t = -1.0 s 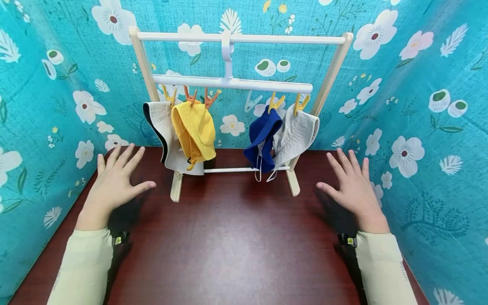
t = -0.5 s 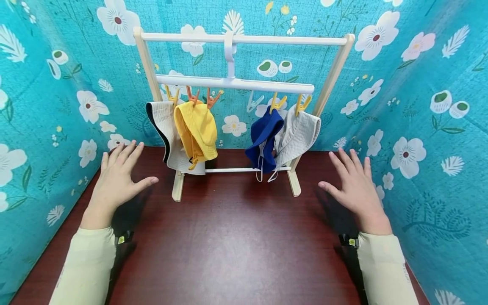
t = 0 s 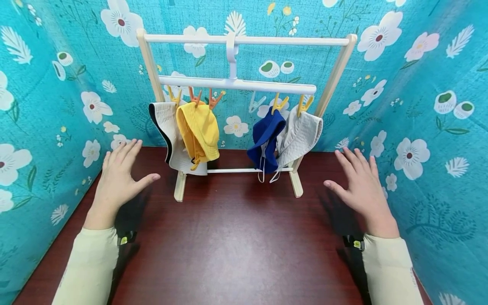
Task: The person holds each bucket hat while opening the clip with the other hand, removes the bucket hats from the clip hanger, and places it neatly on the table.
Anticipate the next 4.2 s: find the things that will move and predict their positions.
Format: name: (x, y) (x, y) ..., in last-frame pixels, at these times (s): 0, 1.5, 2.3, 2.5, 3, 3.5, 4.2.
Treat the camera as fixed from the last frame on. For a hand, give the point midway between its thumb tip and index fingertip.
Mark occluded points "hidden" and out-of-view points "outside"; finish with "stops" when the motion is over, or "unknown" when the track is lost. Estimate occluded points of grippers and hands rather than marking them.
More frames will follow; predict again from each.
left hand: (153, 158) (162, 141) (160, 128) (155, 119) (152, 102) (158, 101) (166, 105)
right hand: (336, 167) (345, 156) (323, 147) (311, 148) (283, 152) (250, 159) (201, 171)

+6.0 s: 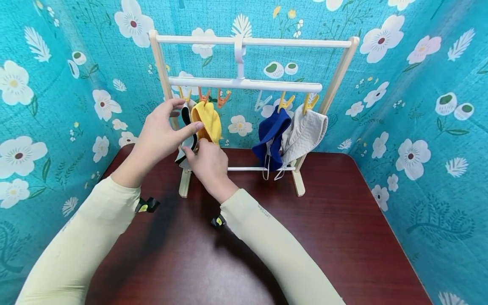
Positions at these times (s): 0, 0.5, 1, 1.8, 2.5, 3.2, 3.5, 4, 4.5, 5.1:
left hand: (196, 111) (194, 108) (185, 95) (191, 96) (192, 95) (190, 96) (192, 97) (193, 98) (194, 96) (198, 100)
right hand: (194, 151) (205, 142) (213, 143) (211, 145) (209, 146) stops

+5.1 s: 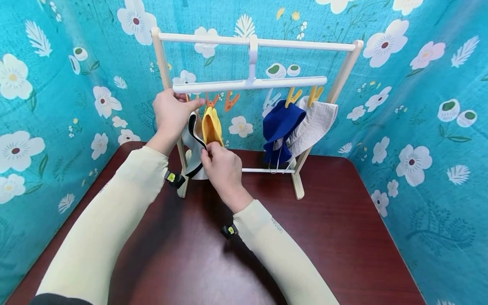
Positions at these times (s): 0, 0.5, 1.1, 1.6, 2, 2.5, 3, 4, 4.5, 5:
right hand: (209, 149) (212, 149) (213, 147) (213, 148) (213, 147) (214, 147) (207, 159) (216, 150) (216, 152) (217, 155)

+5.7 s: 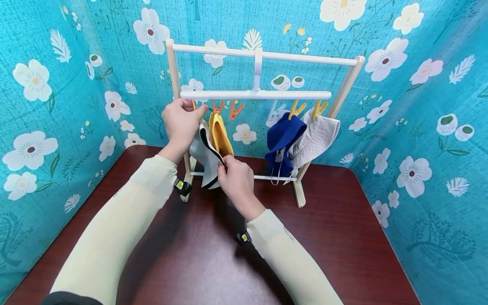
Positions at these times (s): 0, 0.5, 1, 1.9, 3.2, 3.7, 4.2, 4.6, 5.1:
cream bucket hat with black lining: (206, 156) (209, 158) (211, 159) (214, 161) (213, 163) (211, 164) (208, 167) (207, 173) (205, 181)
white clip hanger with colored clips: (256, 95) (255, 95) (256, 94) (256, 93) (250, 93) stops
left hand: (205, 105) (205, 105) (205, 107) (205, 109) (199, 102) (195, 101) (190, 106) (188, 111) (182, 120)
right hand: (224, 163) (228, 166) (234, 166) (239, 169) (240, 170) (241, 170) (239, 173) (238, 176) (236, 182)

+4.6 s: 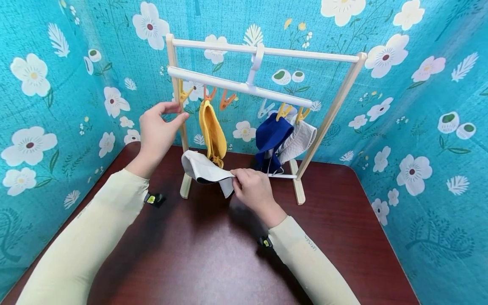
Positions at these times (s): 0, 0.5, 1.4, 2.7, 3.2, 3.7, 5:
cream bucket hat with black lining: (207, 170) (204, 178) (201, 197) (204, 208) stops
left hand: (188, 108) (182, 117) (184, 140) (186, 158) (189, 161) (191, 162) (192, 150)
right hand: (238, 174) (235, 180) (229, 195) (232, 212) (236, 213) (238, 217) (236, 220)

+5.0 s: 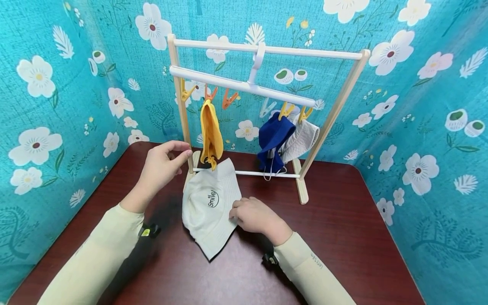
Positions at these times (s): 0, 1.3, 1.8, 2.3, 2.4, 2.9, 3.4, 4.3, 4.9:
left hand: (194, 150) (195, 102) (205, 94) (210, 87) (210, 87) (217, 89) (218, 89) stops
right hand: (239, 219) (240, 212) (241, 212) (241, 212) (241, 213) (241, 213) (242, 214) (242, 214) (243, 205)

